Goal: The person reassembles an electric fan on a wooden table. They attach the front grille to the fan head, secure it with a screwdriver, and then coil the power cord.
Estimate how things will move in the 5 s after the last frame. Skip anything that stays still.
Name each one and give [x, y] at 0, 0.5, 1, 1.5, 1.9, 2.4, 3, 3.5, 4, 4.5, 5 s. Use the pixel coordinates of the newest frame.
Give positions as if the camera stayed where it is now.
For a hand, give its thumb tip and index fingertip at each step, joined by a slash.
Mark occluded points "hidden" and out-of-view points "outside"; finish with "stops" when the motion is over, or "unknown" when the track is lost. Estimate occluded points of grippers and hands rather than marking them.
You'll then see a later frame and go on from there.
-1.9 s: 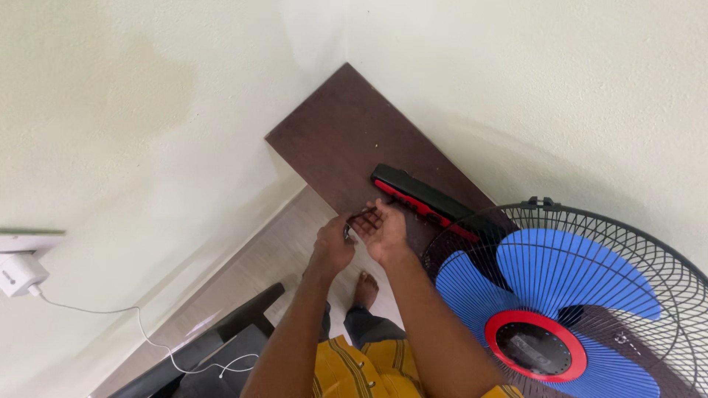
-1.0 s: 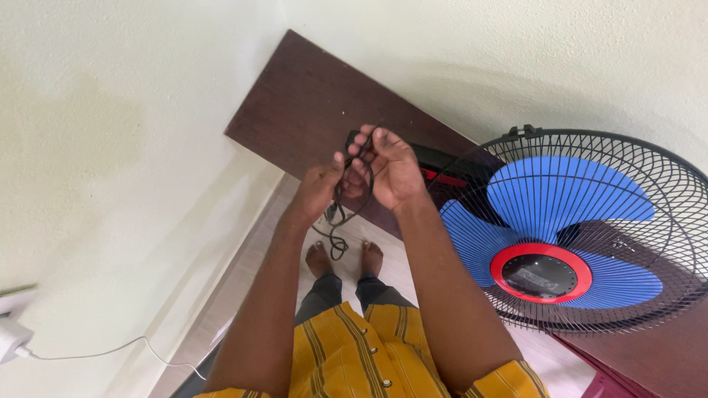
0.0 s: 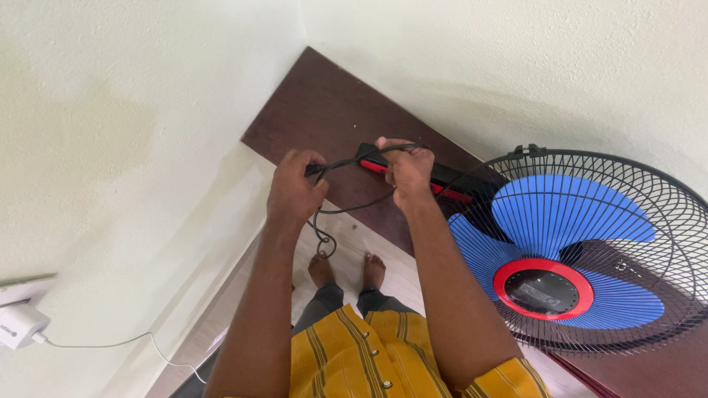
black power cord: [343, 165] [352, 171] [336, 156] [316, 184] [323, 208] [333, 161] [332, 137] [363, 131] [362, 158] [361, 165] [370, 148]
left hand: [323, 182]/[322, 162] [335, 158]/[342, 163] [310, 136]/[313, 142] [309, 129]/[304, 114] [333, 130]/[331, 104] [311, 184]/[312, 170] [282, 132]/[285, 110] [350, 172]/[344, 151] [361, 144]/[357, 144] [375, 158]/[372, 155] [354, 153]/[359, 165]
right hand: [379, 143]/[380, 146] [372, 186]/[352, 174] [362, 172]/[381, 202] [330, 220]/[319, 214] [316, 189]/[314, 200] [364, 139]/[353, 155] [384, 152]/[371, 149] [426, 126]/[405, 136] [362, 165]/[363, 163] [388, 132]/[361, 136] [409, 142]/[411, 138]

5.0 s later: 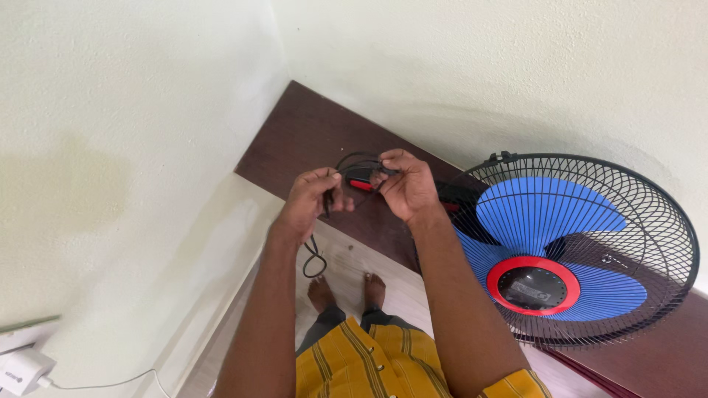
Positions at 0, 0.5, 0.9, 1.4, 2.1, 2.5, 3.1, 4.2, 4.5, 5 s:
black power cord: [352, 168] [342, 175] [336, 189] [334, 203] [342, 178] [343, 184] [340, 180] [347, 219] [347, 209] [354, 187]
left hand: [337, 173]/[342, 184] [310, 136]/[341, 150] [306, 145]/[319, 154] [319, 156]/[330, 179] [315, 156]/[332, 166] [306, 157]/[318, 173] [324, 155]/[331, 149] [348, 183]/[353, 199] [352, 192]/[348, 198] [356, 208]/[358, 192]
right hand: [387, 160]/[388, 156] [356, 175]/[338, 179] [348, 180]/[327, 200] [343, 204]/[336, 202] [356, 169]/[351, 174] [337, 187]/[338, 178] [363, 161]/[356, 174] [371, 217]/[366, 209] [372, 203]/[365, 193] [364, 173]/[363, 183]

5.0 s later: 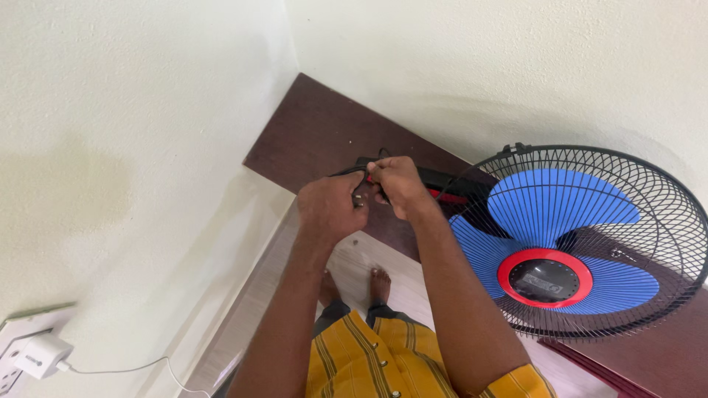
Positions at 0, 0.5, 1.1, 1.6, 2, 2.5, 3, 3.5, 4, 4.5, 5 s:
black power cord: [358, 179] [346, 174] [357, 170] [353, 179] [338, 178] [360, 180] [365, 185] [361, 178] [366, 168] [342, 164] [316, 168]
left hand: [359, 201]/[362, 185] [393, 215]/[364, 178] [379, 185]/[366, 174] [340, 180]/[344, 194] [330, 174]/[327, 195] [340, 156]/[337, 195] [324, 153]/[338, 180] [350, 160]/[376, 158] [358, 152]/[361, 164] [315, 135]/[318, 146] [275, 139]/[283, 150]
right hand: [368, 165]/[367, 176] [368, 158]/[378, 175] [379, 153]/[372, 158] [366, 164]/[361, 154] [356, 182]/[339, 162] [368, 171]/[351, 164] [384, 158]/[375, 172] [389, 155]/[380, 169] [387, 151]/[377, 164] [385, 175]/[383, 160] [397, 152]/[394, 143]

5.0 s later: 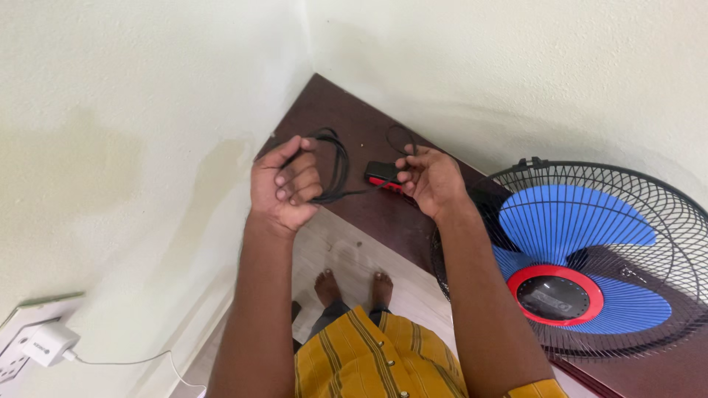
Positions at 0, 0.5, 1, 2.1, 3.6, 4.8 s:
black power cord: [332, 168] [375, 168] [359, 152] [341, 162] [367, 177] [387, 185]
left hand: [295, 137]/[301, 148] [376, 178]/[376, 197] [387, 142]/[366, 154] [331, 126]/[350, 131] [379, 218]/[371, 200] [391, 172]/[401, 178]
right hand: [412, 156]/[409, 148] [394, 144]/[387, 158] [397, 137]/[375, 149] [365, 150]/[351, 165] [400, 177]/[389, 164] [401, 196]/[400, 166]

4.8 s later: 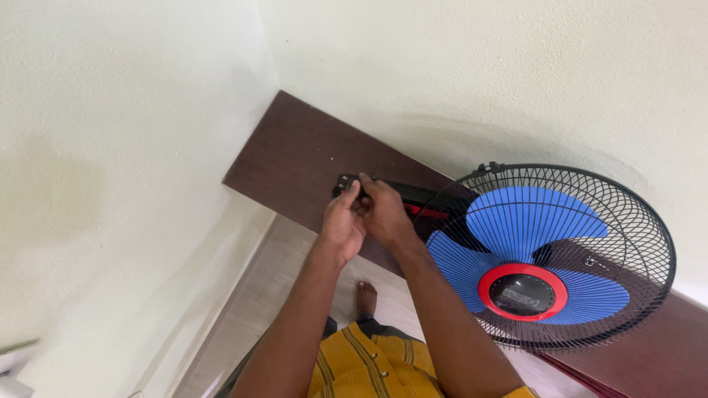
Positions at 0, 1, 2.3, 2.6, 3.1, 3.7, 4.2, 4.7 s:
black power cord: [352, 191] [353, 206] [365, 215] [365, 209] [346, 221] [343, 220] [342, 214] [352, 211]
left hand: [354, 179]/[365, 184] [350, 218]/[343, 208] [354, 192]/[354, 198] [358, 197]/[361, 193] [354, 216]/[356, 218] [339, 225]/[338, 221] [340, 234]/[333, 226] [354, 227]/[352, 229]
right hand: [366, 202]/[364, 172] [368, 194]/[360, 185] [367, 202]/[364, 210] [380, 194]/[371, 202] [360, 217]/[368, 212] [351, 235]/[381, 236] [362, 220]/[397, 219] [360, 216]/[396, 217]

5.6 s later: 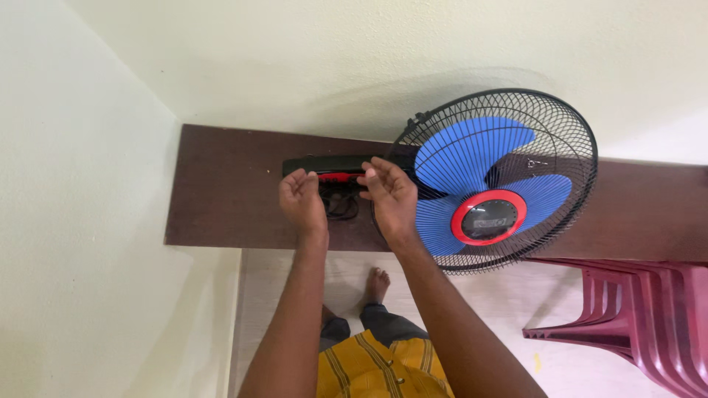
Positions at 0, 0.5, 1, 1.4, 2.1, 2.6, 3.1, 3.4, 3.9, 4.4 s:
electric fan with blue blades: [481, 192] [481, 192] [481, 192] [481, 192] [451, 196] [450, 192] [455, 191] [452, 188] [451, 192] [461, 195]
left hand: [311, 173]/[303, 170] [326, 158]/[331, 159] [362, 176]/[363, 174] [385, 176]/[371, 166] [403, 210]/[328, 171] [404, 221]/[339, 170] [411, 216]/[352, 167] [405, 215]/[346, 166] [399, 210]/[336, 164] [410, 184]/[357, 151]
right hand: [371, 171]/[373, 160] [458, 149]/[454, 135] [543, 168]/[541, 156] [566, 181]/[571, 170] [514, 222]/[554, 198] [512, 225]/[549, 203] [516, 224]/[555, 201] [514, 220]/[553, 196] [510, 221]/[567, 184] [537, 188]/[571, 169]

